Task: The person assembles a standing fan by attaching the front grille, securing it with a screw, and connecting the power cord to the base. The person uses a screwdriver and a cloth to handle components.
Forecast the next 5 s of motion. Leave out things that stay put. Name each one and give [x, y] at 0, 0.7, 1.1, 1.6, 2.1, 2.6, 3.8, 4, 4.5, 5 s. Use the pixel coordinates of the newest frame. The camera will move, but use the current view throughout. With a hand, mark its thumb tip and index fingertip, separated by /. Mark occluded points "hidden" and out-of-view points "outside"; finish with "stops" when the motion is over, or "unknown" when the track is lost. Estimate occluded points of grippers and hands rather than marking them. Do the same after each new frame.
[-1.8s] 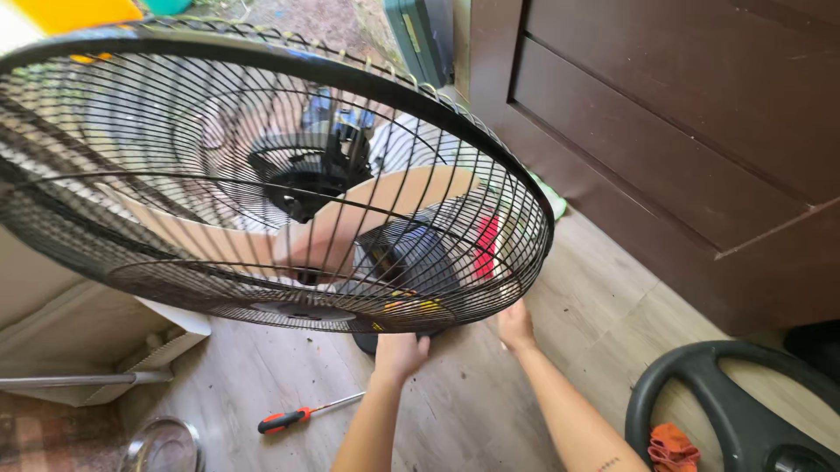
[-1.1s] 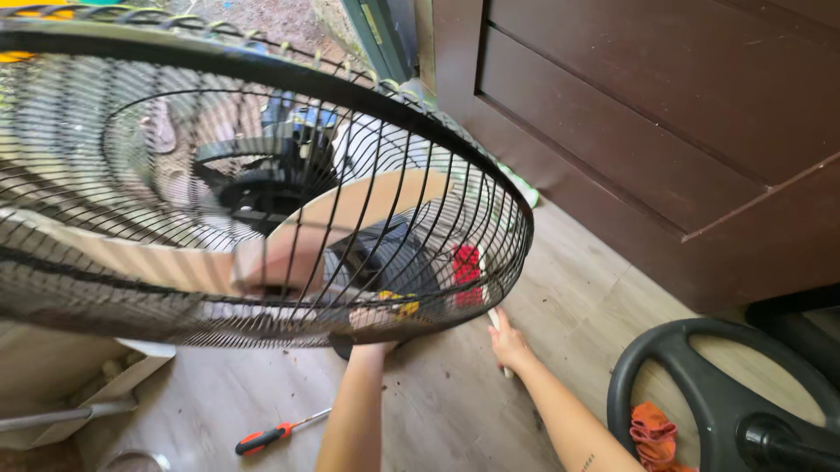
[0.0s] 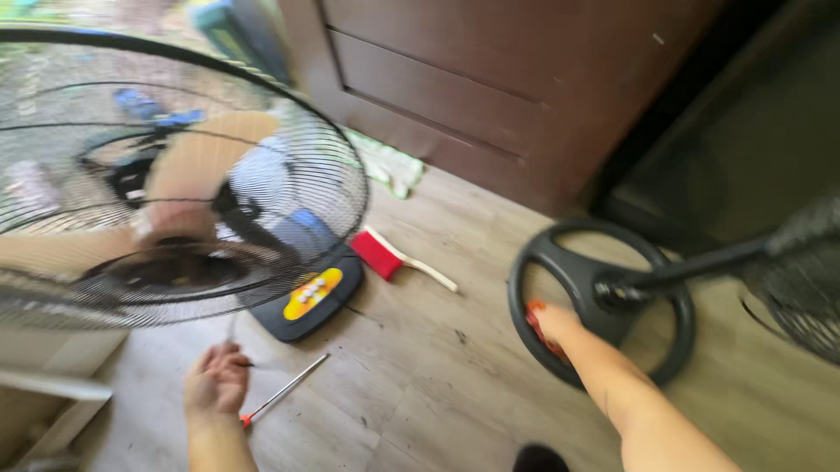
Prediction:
orange cloth: [541, 325] [268, 350] [203, 334] [240, 309] [252, 369] [237, 387] [262, 300] [336, 249] [265, 296] [293, 294]
black power cord: [249, 363] [228, 451] [226, 462] [250, 462] [323, 418] [272, 345] [179, 332] [152, 328] [177, 324] [170, 457]
left hand: [212, 350]/[223, 343] [203, 394]/[216, 394] [221, 407]/[227, 412] [251, 420]/[257, 423] [235, 345]/[251, 345] [270, 307]/[279, 306] [124, 362]/[122, 391] [16, 394]/[31, 408] [123, 367]/[90, 343] [50, 366]/[90, 388]
right hand: [537, 332]/[531, 318] [283, 310]/[269, 315] [228, 284]/[216, 297] [255, 264]/[244, 269] [260, 335]/[265, 343] [266, 371]/[283, 367] [299, 270]/[285, 254] [353, 232]/[343, 217] [309, 273]/[296, 261] [321, 266]/[301, 258]

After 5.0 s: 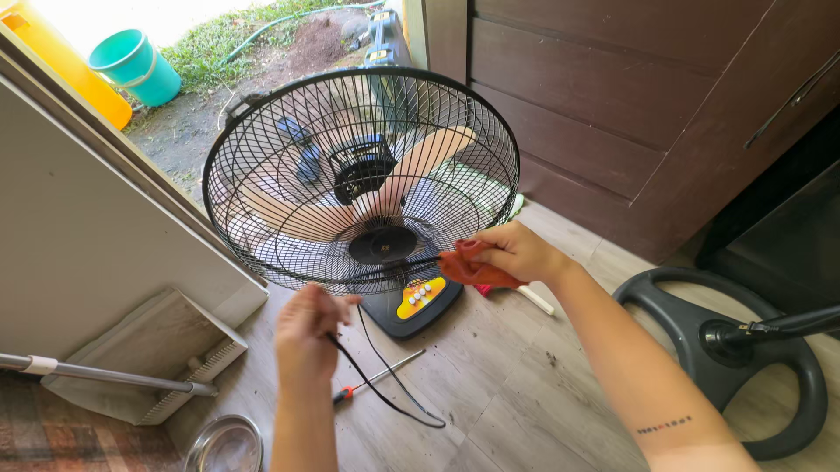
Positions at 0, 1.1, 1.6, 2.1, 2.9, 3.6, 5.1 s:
orange cloth: [472, 267] [410, 295] [442, 299] [383, 206] [527, 305] [642, 356] [642, 356]
black power cord: [361, 374] [390, 361] [371, 359] [356, 362] [341, 412] [445, 314] [269, 304]
left hand: [307, 287]/[324, 309] [347, 278]/[361, 300] [328, 278]/[344, 299] [325, 274]/[343, 292] [352, 301]/[360, 284] [403, 285]/[405, 268] [200, 111]/[195, 109]
right hand: [475, 257]/[459, 249] [415, 291]/[396, 288] [424, 289]/[422, 288] [431, 240]/[411, 219] [508, 285]/[502, 297] [475, 399]/[446, 394] [516, 129]/[514, 116]

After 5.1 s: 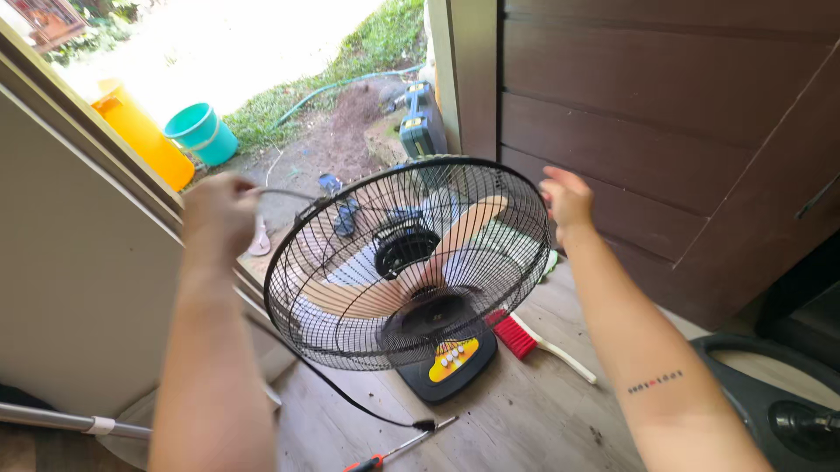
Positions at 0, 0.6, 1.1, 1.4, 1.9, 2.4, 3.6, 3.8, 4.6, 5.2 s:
black power cord: [308, 367] [246, 334] [309, 421] [289, 412] [310, 445] [554, 327] [316, 335] [255, 337] hidden hidden
left hand: [259, 188]/[254, 185] [212, 377]/[211, 363] [242, 400]/[235, 390] [241, 388]/[236, 377] [237, 424]/[226, 419] [354, 419]/[349, 415] [240, 377]/[200, 349] [228, 391]/[239, 361] [372, 403]/[369, 392] [314, 369]/[316, 359]
right hand: [548, 190]/[545, 178] [363, 468]/[348, 407] [395, 461]/[386, 401] outside/[349, 433] [450, 444]/[459, 453] [581, 327]/[579, 332] [214, 351]/[206, 335] [227, 393]/[228, 387] [482, 371]/[477, 367] [558, 259]/[559, 251]

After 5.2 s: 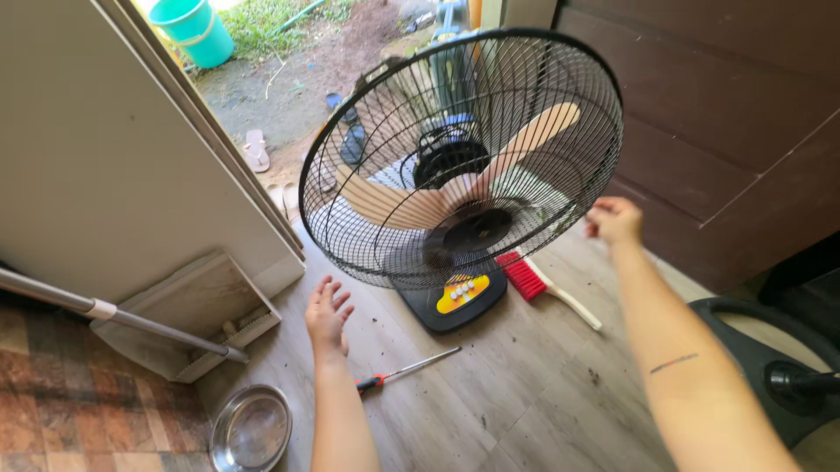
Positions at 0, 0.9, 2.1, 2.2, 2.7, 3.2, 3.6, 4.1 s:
black electric fan with beige blades: [462, 190] [437, 192] [470, 190] [472, 191] [489, 179] [464, 189] [459, 183] [406, 168]
left hand: [329, 287]/[330, 279] [347, 263]/[320, 239] [328, 276]/[329, 256] [316, 281]/[327, 263] [349, 296]/[356, 284] [369, 260]/[362, 252] [413, 240]/[421, 238] [393, 211]/[389, 200]
right hand: [591, 210]/[594, 202] [399, 56]/[383, 60] [568, 249]/[588, 229] [551, 252]/[568, 230] [465, 295]/[469, 290] [473, 293]/[473, 292] [479, 288]/[476, 266] [503, 192]/[528, 175]

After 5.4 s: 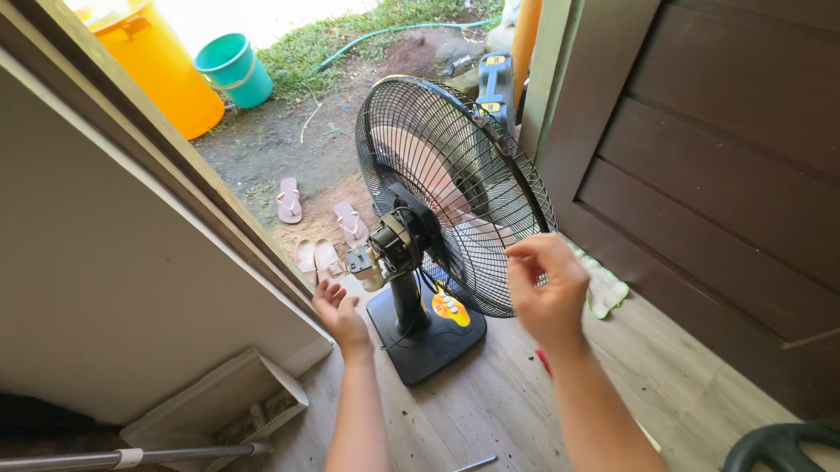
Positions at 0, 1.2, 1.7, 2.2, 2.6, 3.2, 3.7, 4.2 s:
black electric fan with beige blades: [433, 229] [484, 207] [414, 201] [393, 211] [405, 211] [411, 207] stops
small grey fan gearbox: [360, 258] [360, 258] [360, 258] [360, 258] [360, 258] [411, 277] [406, 281] [425, 275]
left hand: [355, 296]/[330, 280] [480, 285]/[472, 283] [429, 278]/[414, 275] [431, 285]/[415, 277] [381, 325]/[347, 287] [417, 287]/[375, 257] [418, 292]/[385, 257] [447, 280]/[404, 257]
right hand: [515, 257]/[512, 253] [526, 313]/[535, 259] [539, 315]/[542, 281] [485, 314]/[482, 283] [433, 281]/[442, 257] [410, 299]/[437, 241] [423, 310]/[437, 275] [443, 293]/[446, 268]

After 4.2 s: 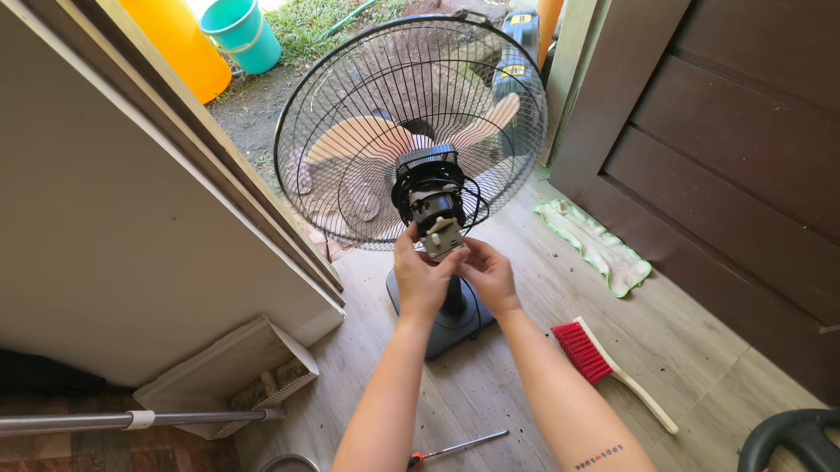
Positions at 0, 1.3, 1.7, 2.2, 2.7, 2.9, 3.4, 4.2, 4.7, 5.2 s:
black electric fan with beige blades: [427, 170] [406, 187] [407, 185] [406, 183] [399, 183] stops
small grey fan gearbox: [444, 239] [473, 227] [478, 231] [475, 223] [486, 235] [486, 235] [487, 236] [488, 235] [469, 232] [468, 228]
left hand: [464, 248]/[418, 223] [416, 256]/[396, 229] [413, 246]/[405, 218] [361, 221]/[263, 194] [435, 265]/[417, 244] [436, 246]/[424, 238] [417, 236]/[414, 229] [429, 238]/[418, 228] [455, 254]/[427, 198] [477, 248]/[435, 184]
right hand: [457, 263]/[460, 237] [482, 248]/[488, 228] [485, 248]/[488, 226] [485, 244]/[486, 224] [489, 248]/[483, 229] [487, 248]/[481, 229] [486, 249]/[482, 231] [488, 247]/[483, 234] [482, 247]/[478, 227] [480, 244]/[481, 225]

